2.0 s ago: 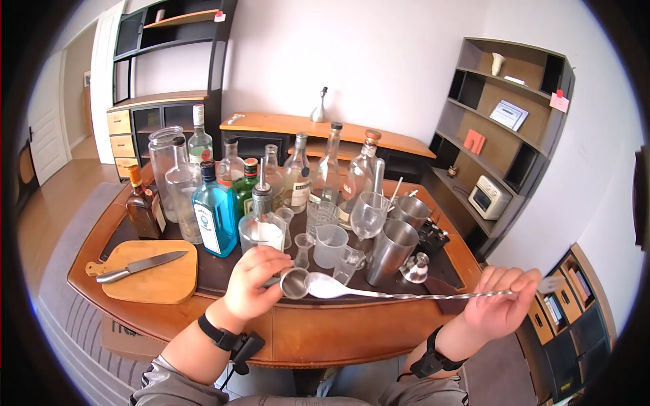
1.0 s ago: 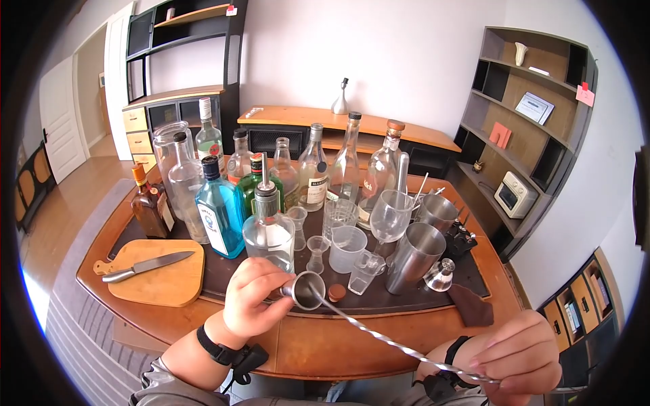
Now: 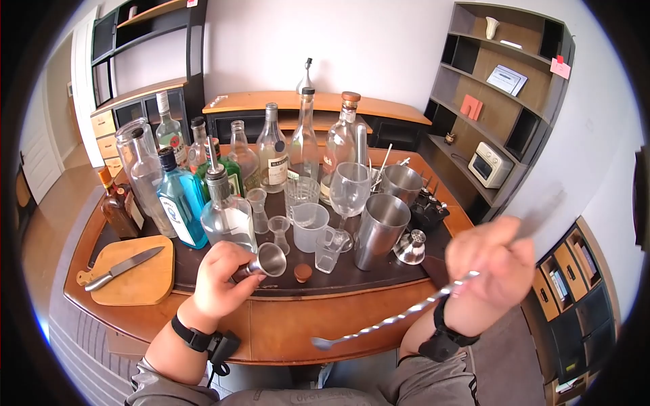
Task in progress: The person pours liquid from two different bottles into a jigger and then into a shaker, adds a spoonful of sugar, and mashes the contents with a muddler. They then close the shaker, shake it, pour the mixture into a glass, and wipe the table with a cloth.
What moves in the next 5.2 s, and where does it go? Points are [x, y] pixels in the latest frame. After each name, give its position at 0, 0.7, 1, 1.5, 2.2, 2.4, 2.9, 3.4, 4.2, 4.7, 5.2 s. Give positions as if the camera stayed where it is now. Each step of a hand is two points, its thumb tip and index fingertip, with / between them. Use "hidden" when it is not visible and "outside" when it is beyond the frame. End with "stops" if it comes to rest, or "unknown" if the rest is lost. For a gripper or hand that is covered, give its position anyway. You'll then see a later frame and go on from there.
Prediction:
steel jigger: [260, 264] [260, 267] [257, 265] [257, 265] [261, 266] [263, 266] [266, 269] [340, 258] [399, 260] stops
long twisted bar spoon: [447, 290] [320, 247] [402, 214] [448, 151] [391, 162] [389, 165] hidden hidden hidden hidden hidden
left hand: [258, 277]/[254, 262] [258, 279]/[254, 265] [257, 278]/[252, 264] [258, 279]/[251, 264] [261, 280]/[254, 266] [261, 280]/[256, 266] [269, 292]/[264, 277] [273, 299]/[273, 258] [268, 285]/[271, 266] [222, 239]/[179, 202] [245, 245]/[202, 201]
right hand: [496, 252]/[476, 265] [326, 215]/[324, 225] [475, 162]/[460, 172] [478, 149]/[470, 150] [394, 161]/[396, 160] [392, 165]/[396, 162] [321, 291]/[325, 236] [355, 269]/[361, 233] [391, 262]/[402, 241] [407, 240]/[414, 230] [427, 233]/[432, 228]

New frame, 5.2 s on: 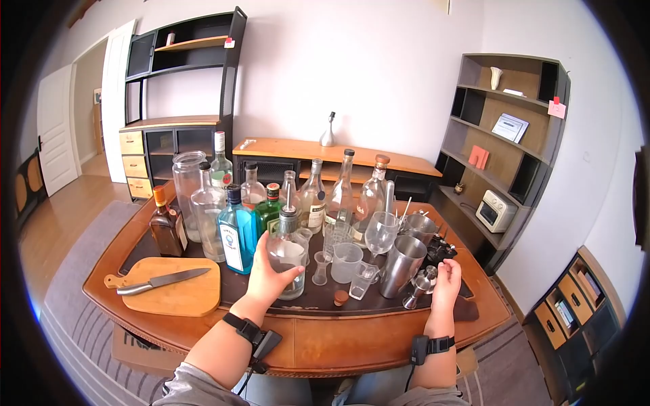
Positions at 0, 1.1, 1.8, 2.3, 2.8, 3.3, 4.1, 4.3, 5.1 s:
short round clear bottle: [286, 260] [304, 269] [304, 268] [302, 265] [305, 267] [306, 265] [303, 265] [303, 264] [304, 257]
metal pour spout: [288, 201] [309, 210] [310, 211] [307, 205] [318, 206] [396, 197] [337, 207] [336, 206] [324, 138]
left hand: [298, 270]/[265, 232] [312, 283]/[286, 236] [313, 284]/[286, 237] [314, 284]/[283, 236] [315, 287]/[290, 240] [315, 285]/[288, 237] [316, 283]/[285, 239] stops
right hand: [440, 265]/[443, 261] [446, 267]/[450, 263] [445, 268]/[454, 262] [292, 219]/[312, 218] [300, 212]/[312, 218] [392, 181]/[394, 187] [316, 204]/[321, 203] [317, 204]/[322, 201] [315, 142]/[324, 136]

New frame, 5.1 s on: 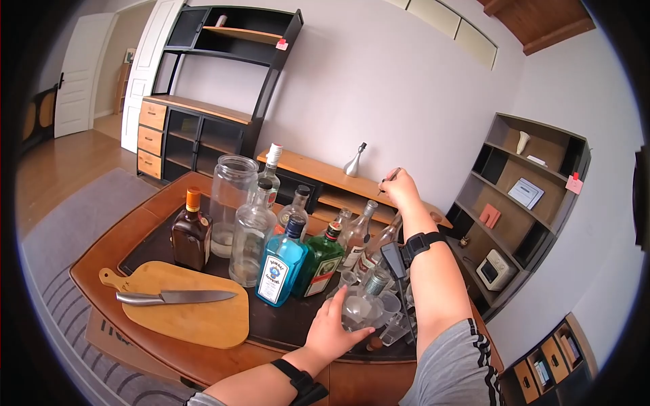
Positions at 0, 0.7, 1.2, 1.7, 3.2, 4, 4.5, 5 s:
short round clear bottle: [363, 308] [351, 301] [350, 300] [351, 298] [351, 298] [352, 297] [351, 301] [349, 303]
metal pour spout: [388, 183] [378, 188] [377, 190] [377, 192] [378, 192] stops
copper-brown bottle cap: [375, 344] [375, 344] [375, 344] [375, 344] [375, 344] [375, 344] [375, 344] [388, 322]
left hand: [372, 331]/[343, 286] [361, 324]/[328, 284] [362, 322]/[330, 282] stops
right hand: [379, 185]/[388, 181] [369, 193]/[374, 196] [370, 190]/[372, 190] [370, 193]/[372, 193] [370, 191]/[374, 200] [370, 193]/[374, 198] [389, 301]/[395, 291] [367, 346]/[373, 334]

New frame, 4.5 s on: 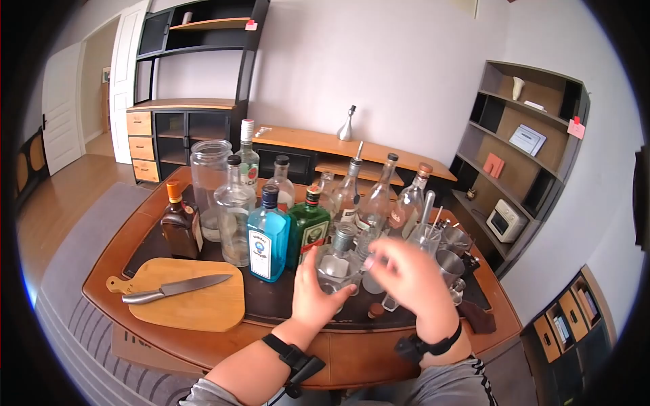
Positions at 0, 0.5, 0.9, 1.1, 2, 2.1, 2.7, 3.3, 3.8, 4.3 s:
short round clear bottle: [337, 267] [336, 270] [337, 269] [339, 271] [343, 281] [342, 281] [342, 282] [341, 283] [346, 280] [347, 281]
copper-brown bottle cap: [375, 310] [381, 286] [388, 254] [422, 222] hidden hidden hidden hidden hidden hidden
left hand: [352, 289]/[312, 248] [351, 289]/[313, 247] [350, 291]/[313, 247] [350, 293]/[316, 248] [354, 299]/[323, 251] stops
right hand: [369, 264]/[376, 253] [365, 313]/[372, 300] [385, 266]/[387, 253] [409, 227]/[418, 212] [354, 232]/[356, 228] [352, 231]/[355, 229] [348, 225]/[355, 228] [340, 230]/[349, 235] [353, 232]/[355, 233] [350, 231]/[351, 227]

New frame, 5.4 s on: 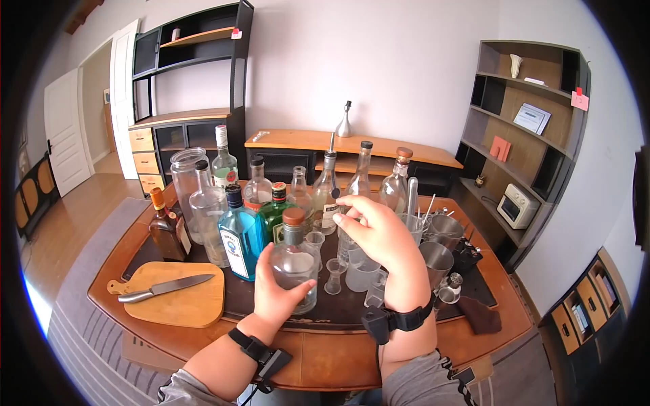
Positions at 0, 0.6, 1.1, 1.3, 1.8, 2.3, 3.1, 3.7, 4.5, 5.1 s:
short round clear bottle: [294, 267] [283, 258] [285, 253] stops
metal pour spout: [331, 147] [331, 147] [331, 146] [334, 148] [340, 128] [434, 75] [558, 232] [327, 244] [243, 191] [210, 154]
copper-brown bottle cap: [294, 215] [285, 209] [292, 210] [293, 210] [294, 211] [289, 210] [280, 209] stops
tall clear bottle with cream and navy label: [326, 199] [326, 199] [325, 196] [325, 195] [321, 180] [357, 170] [437, 314] [322, 307] [280, 268] [267, 259]
left hand: [311, 285]/[269, 246] [302, 274]/[256, 239] [304, 274]/[260, 239] [304, 273]/[260, 239] [305, 274]/[261, 239] [303, 274]/[257, 239] [291, 285]/[260, 250] [332, 349]/[302, 263] [311, 313]/[241, 253] [292, 306]/[241, 249]
right hand: [336, 221]/[341, 205] [325, 214]/[330, 196] [318, 162]/[334, 156] [322, 164]/[335, 156] [327, 138]/[340, 131] [400, 97]/[414, 80] [544, 266]/[537, 219] [319, 287]/[329, 231] [462, 260]/[468, 252] [435, 312]/[437, 306]

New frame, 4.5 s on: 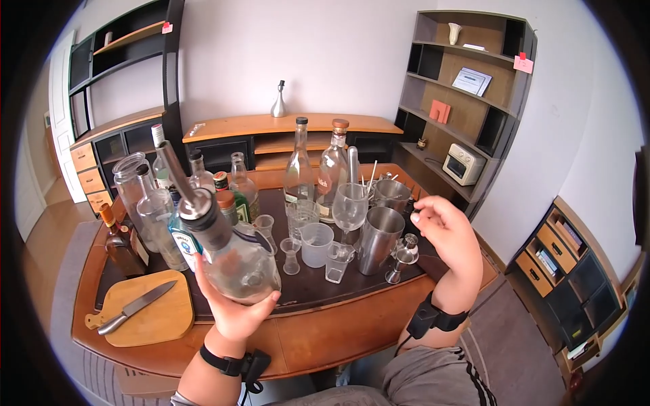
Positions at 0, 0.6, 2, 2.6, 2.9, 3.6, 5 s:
steel jigger: [400, 265] [398, 267] [318, 267] [316, 269] [313, 278] [307, 284] [297, 288]
metal pour spout: [185, 187] [146, 156] [201, 175] [316, 284] [275, 273] [278, 287] [265, 276]
tall clear bottle with cream and navy label: [236, 259] [219, 253] [236, 266] [210, 307] [182, 301] [168, 297] [140, 280]
left hand: [276, 297]/[195, 251] [255, 294]/[194, 247] [277, 310]/[193, 260] [209, 313]/[217, 326] [173, 312]/[184, 316] [156, 308]/[183, 316] [138, 296]/[165, 303]
right hand: [413, 220]/[417, 212] [397, 275]/[398, 269] [305, 275]/[310, 263] [313, 277]/[322, 266] [310, 284]/[318, 275] [303, 291]/[311, 280] [292, 300]/[299, 292]

